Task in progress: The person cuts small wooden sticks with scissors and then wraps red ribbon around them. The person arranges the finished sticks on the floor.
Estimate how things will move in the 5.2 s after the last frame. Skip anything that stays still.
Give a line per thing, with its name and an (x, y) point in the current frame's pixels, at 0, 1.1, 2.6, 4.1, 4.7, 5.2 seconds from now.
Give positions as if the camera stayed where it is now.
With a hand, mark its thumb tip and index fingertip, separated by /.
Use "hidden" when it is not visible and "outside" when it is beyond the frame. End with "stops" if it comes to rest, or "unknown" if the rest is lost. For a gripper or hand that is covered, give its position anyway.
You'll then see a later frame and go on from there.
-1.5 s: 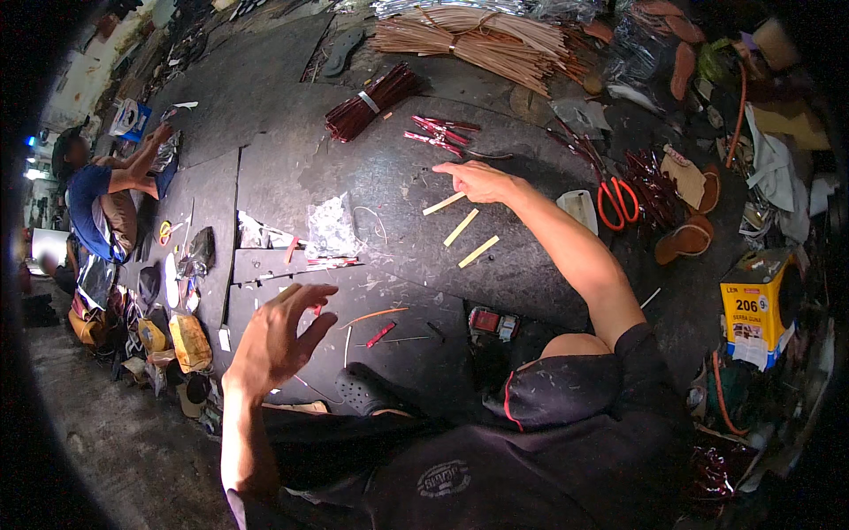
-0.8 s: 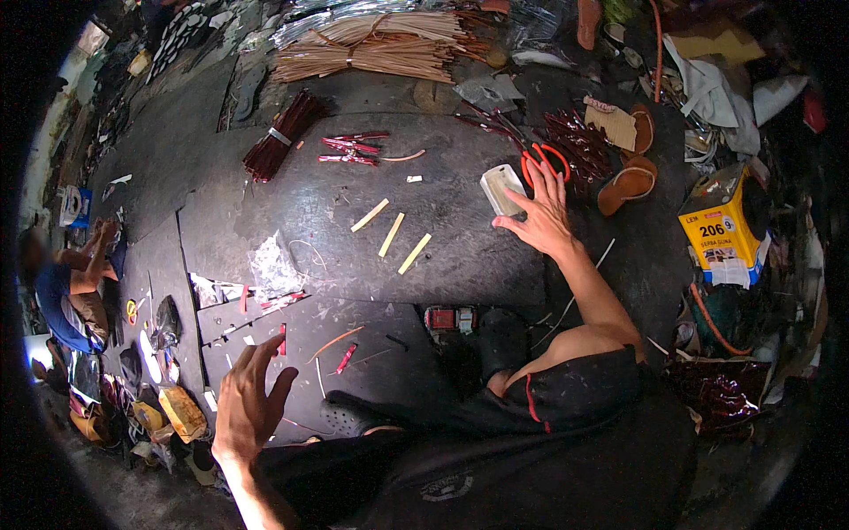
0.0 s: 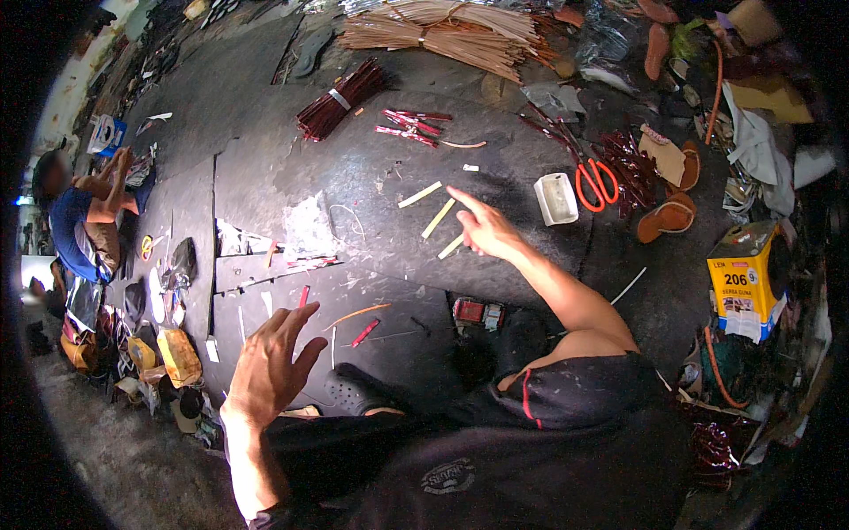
flat tan strip: (464, 146) (464, 146) (464, 146) (464, 146) (458, 145) (473, 201)
left hand: (321, 344)/(312, 307) (304, 362)/(296, 323) (314, 362)/(307, 323) (339, 356)/(334, 317) (339, 353)/(333, 315) (347, 357)/(341, 318)
right hand: (464, 212)/(455, 190) (515, 202)/(535, 186) (412, 225)/(408, 204) (547, 226)/(562, 202) (483, 149)/(471, 131) (490, 218)/(502, 195)

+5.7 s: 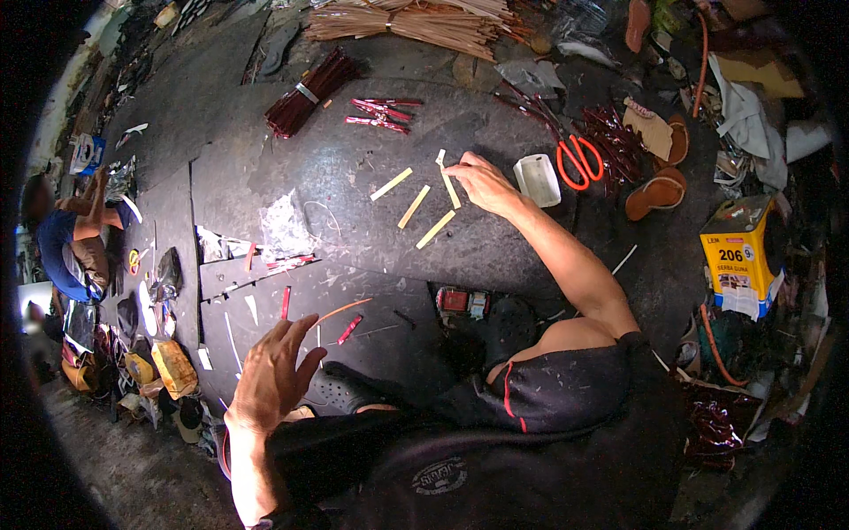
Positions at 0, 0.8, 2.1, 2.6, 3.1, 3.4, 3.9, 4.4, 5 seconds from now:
left hand: (321, 355)/(312, 318) (319, 354)/(311, 319) (363, 333)/(356, 298) (364, 325)/(361, 292) (353, 338)/(348, 304) (352, 343)/(347, 308) (369, 319)/(359, 288) (422, 262)/(413, 217) (363, 318)/(367, 285)
right hand: (462, 180)/(448, 173) (469, 214)/(457, 203) (517, 218)/(538, 189) (526, 214)/(546, 200) (465, 241)/(454, 218) (476, 255)/(478, 239) (549, 248)/(555, 236) (493, 261)/(487, 240) (492, 260)/(512, 227)

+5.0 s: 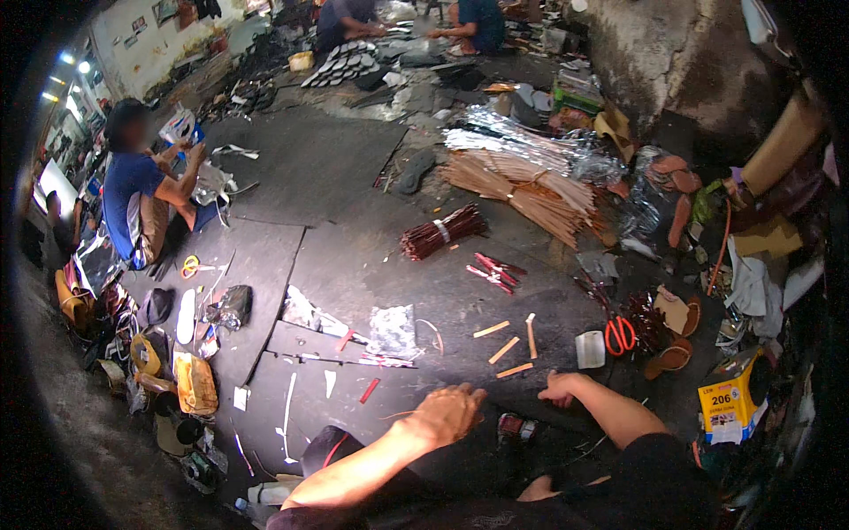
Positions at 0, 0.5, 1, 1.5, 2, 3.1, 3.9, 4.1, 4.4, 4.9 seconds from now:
left hand: (475, 415)/(481, 394) (467, 401)/(470, 388) (438, 398)/(449, 377) (417, 414)/(422, 380) (466, 414)/(468, 386) (498, 352)/(514, 352) (444, 303)/(442, 288) (364, 321)/(355, 312) (359, 327)/(349, 318) (370, 335)/(361, 320)
right hand: (539, 400)/(557, 378) (548, 401)/(564, 372) (553, 402)/(566, 370) (556, 399)/(560, 369) (543, 399)/(550, 370) (462, 428)/(462, 355) (572, 280)/(600, 255) (611, 302)/(638, 291) (630, 322)/(653, 315) (614, 323)/(637, 312)

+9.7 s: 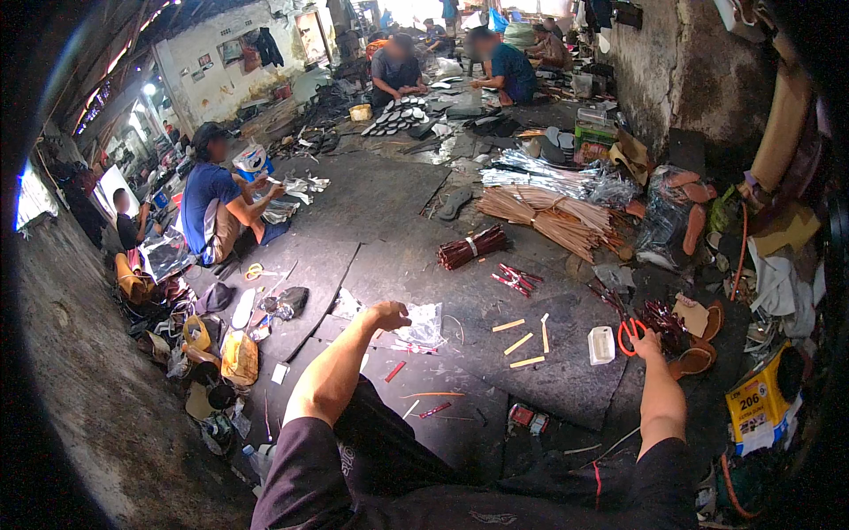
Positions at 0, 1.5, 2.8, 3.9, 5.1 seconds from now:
shiny dark red strip with white band: hidden hidden hidden (513, 287) (435, 264)
left hand: (410, 324)/(406, 316) (406, 325)/(401, 316) (401, 319)/(398, 310) (433, 353)/(430, 340) (428, 264)/(431, 263)

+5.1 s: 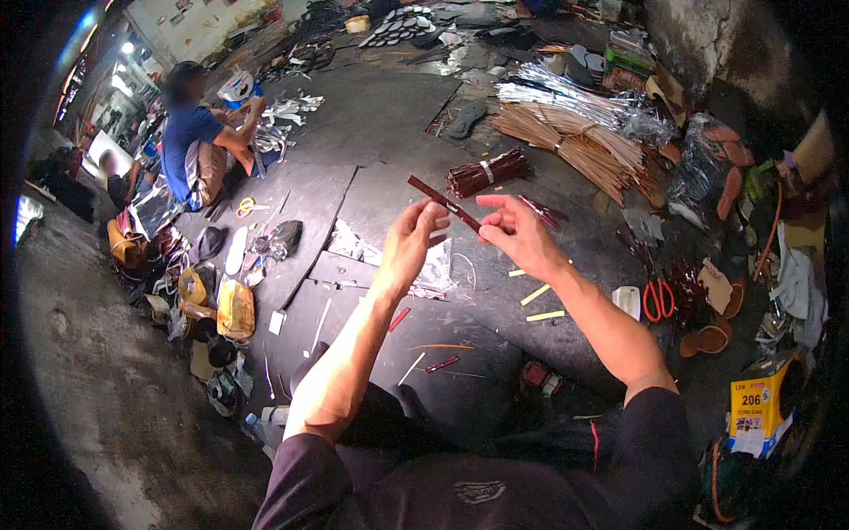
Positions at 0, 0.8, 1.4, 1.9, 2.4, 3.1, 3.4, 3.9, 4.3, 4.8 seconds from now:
shiny dark red strip with white band: (447, 205) (495, 268) (523, 288) (525, 314) (512, 330) (511, 330) (512, 333) (509, 314) (476, 289) (495, 238)
left hand: (438, 209)/(441, 203) (486, 254)/(484, 229) (502, 246)/(510, 250) (523, 269)/(533, 279) (514, 282)/(527, 294) (518, 281)/(527, 297) (520, 287)/(527, 302) (508, 268)/(516, 278) (466, 267)/(465, 272) (462, 247)/(450, 245)
right hand: (485, 232)/(483, 205) (611, 331)/(627, 305) (609, 322)/(624, 305) (599, 300)/(594, 291) (537, 335)/(516, 328) (536, 348)/(512, 342) (539, 333)/(520, 326) (556, 321)/(540, 316) (587, 264)/(588, 254) (549, 244)/(551, 229)

